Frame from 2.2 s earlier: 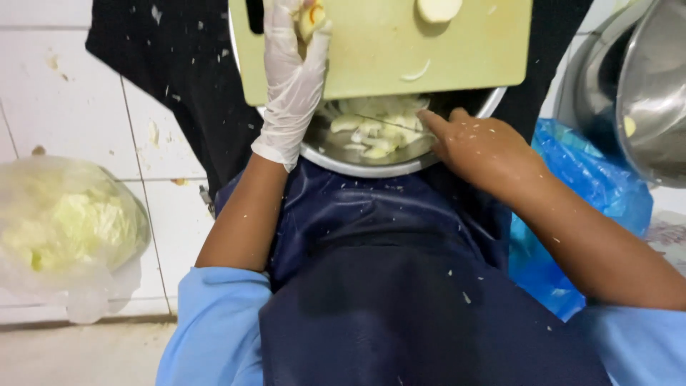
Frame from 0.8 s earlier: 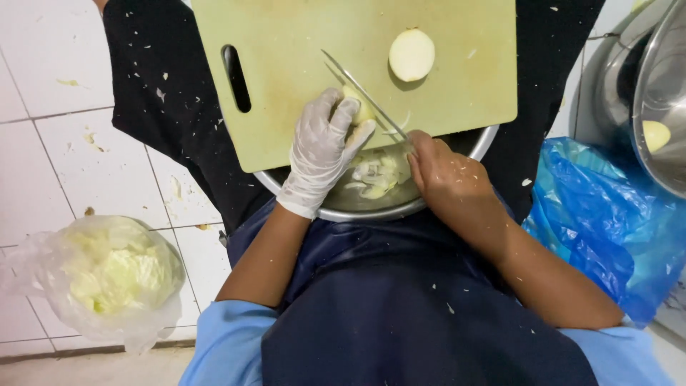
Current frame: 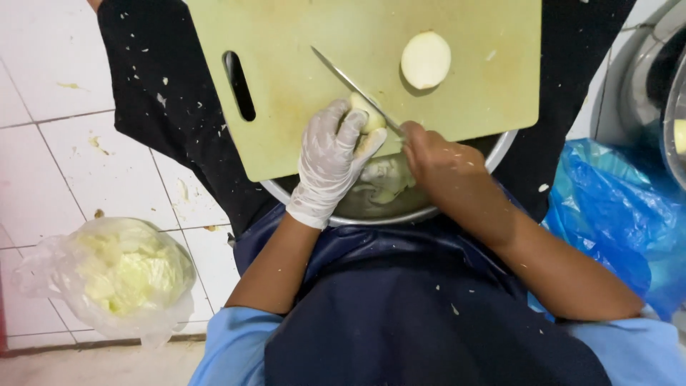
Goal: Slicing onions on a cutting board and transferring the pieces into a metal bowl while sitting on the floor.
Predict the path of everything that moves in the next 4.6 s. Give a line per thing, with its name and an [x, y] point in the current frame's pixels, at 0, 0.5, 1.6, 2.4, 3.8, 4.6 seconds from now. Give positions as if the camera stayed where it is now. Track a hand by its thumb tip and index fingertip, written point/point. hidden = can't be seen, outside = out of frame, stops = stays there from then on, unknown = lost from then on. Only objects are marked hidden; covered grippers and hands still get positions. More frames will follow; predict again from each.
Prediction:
kitchen knife: [364, 98] [354, 108] [350, 91] [348, 109] [353, 107] [362, 109]
peeled onion half: [366, 114] [357, 124] [356, 118] [356, 127] stops

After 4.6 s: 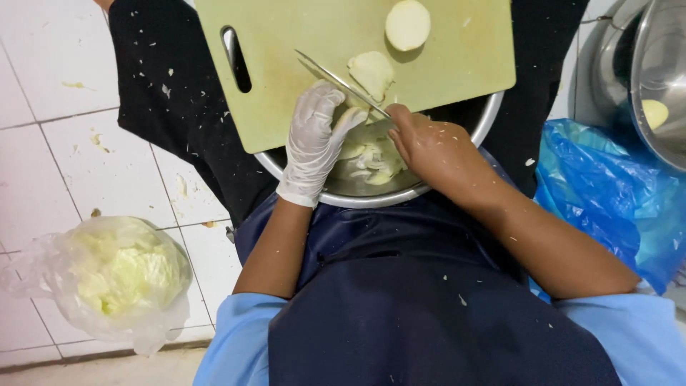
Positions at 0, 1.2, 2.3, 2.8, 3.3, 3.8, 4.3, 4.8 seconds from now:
kitchen knife: [352, 90] [349, 92] [385, 76] [394, 122] [382, 98] [297, 99] [137, 346] [166, 325]
peeled onion half: [345, 106] [341, 103] [350, 121] hidden hidden hidden [179, 206] [242, 232]
left hand: [361, 110]/[341, 99] [363, 115]/[345, 101] [363, 109]/[354, 106] [409, 110]/[402, 110] [426, 139]/[421, 132] [312, 167]/[304, 160] [228, 179]/[231, 181] [240, 196]/[209, 193]
right hand: [392, 134]/[394, 119] [386, 137]/[392, 126] [397, 127]/[387, 84] [446, 177]/[419, 99] [428, 152]/[410, 106] [359, 142]/[332, 112] [187, 276]/[160, 275] [257, 286]/[220, 285]

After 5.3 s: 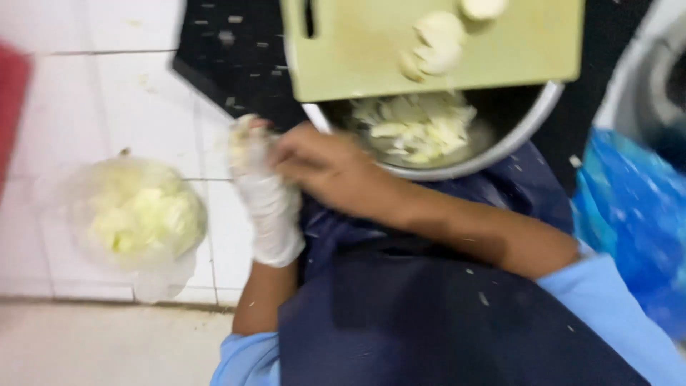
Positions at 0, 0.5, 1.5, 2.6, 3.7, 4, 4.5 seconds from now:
kitchen knife: [218, 189] [270, 104] [423, 76] [474, 88] [400, 72] [403, 79] [392, 80]
peeled onion half: [275, 189] [297, 188] [292, 114] [347, 59] [384, 76] [386, 85] [383, 87]
pile of onion slices: [433, 45] [433, 45] [385, 62] hidden hidden hidden hidden
left hand: [235, 134]/[240, 123] [281, 151]/[271, 109] [310, 111]/[303, 92] [375, 86]/[376, 73] [391, 81]/[384, 82] [391, 96]/[384, 92] [393, 98]/[388, 95]
right hand: [275, 177]/[265, 160] [269, 164]/[267, 148] [402, 89]/[383, 70] [483, 118]/[489, 121] [443, 116]/[443, 114] [447, 125]/[447, 123] [439, 121]/[439, 129]

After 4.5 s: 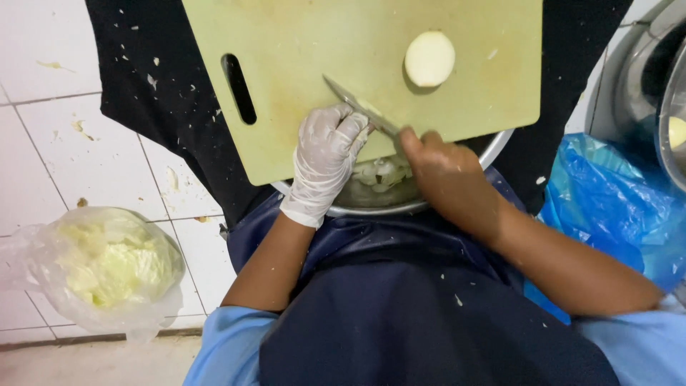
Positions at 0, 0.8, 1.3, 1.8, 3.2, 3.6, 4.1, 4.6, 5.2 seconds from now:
kitchen knife: [368, 110] [365, 110] [363, 119] [372, 115] [388, 86] [401, 96] [438, 100] [426, 88] [408, 71]
peeled onion half: [359, 116] [360, 114] [351, 121] [350, 129] [351, 103] [355, 97] [371, 135] hidden hidden
peeled onion half: [430, 59] [430, 59] [430, 59] [430, 59] [430, 59] [430, 59] [430, 59] [393, 81] [360, 101]
left hand: [371, 126]/[366, 124] [367, 122]/[361, 126] [361, 124]/[357, 126] [360, 126]/[355, 123] [372, 106]/[369, 106] [370, 106]/[361, 86] [394, 140]/[384, 96] [432, 63]/[443, 31] [361, 120]/[350, 80]
right hand: [420, 148]/[421, 157] [416, 152]/[410, 144] [425, 156]/[422, 155] [413, 152]/[421, 148] [434, 132]/[433, 123] [425, 137]/[438, 134] [467, 146]/[475, 142] [473, 177]/[469, 160] [430, 136]/[430, 104]

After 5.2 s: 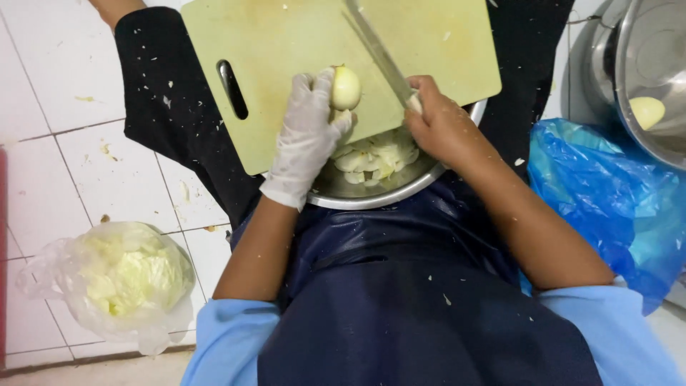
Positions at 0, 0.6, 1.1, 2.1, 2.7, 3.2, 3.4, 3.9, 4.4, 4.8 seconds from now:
kitchen knife: [384, 59] [367, 105] [361, 107] [355, 94] [340, 112] [349, 96] [345, 106] [340, 109] [338, 108] [333, 113]
peeled onion half: [343, 88] [351, 119] [357, 121] [358, 115] [347, 124] [354, 119] [350, 122] [345, 125] [341, 126] [337, 129]
left hand: [348, 109]/[335, 73] [363, 141]/[346, 108] [367, 138]/[356, 116] [365, 133]/[357, 116] [364, 132]/[355, 118] [365, 131]/[354, 118] [363, 131]/[354, 118] [362, 128]/[355, 120] [359, 128]/[352, 121] [355, 129]/[347, 126]
right hand: [409, 114]/[408, 87] [398, 147]/[401, 131] [408, 156]/[412, 146] [402, 141]/[395, 126] [403, 155]/[396, 139] [407, 145]/[398, 131] [400, 143]/[398, 133] [406, 148]/[398, 135] [401, 145]/[395, 134] [391, 150]/[385, 135]

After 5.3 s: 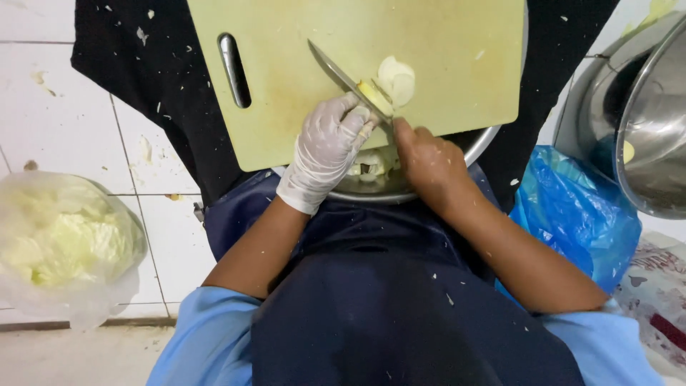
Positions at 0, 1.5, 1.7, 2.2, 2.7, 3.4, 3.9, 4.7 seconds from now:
kitchen knife: [356, 88] [358, 97] [362, 94] [356, 97] [361, 90] [372, 84] [366, 89] [358, 96]

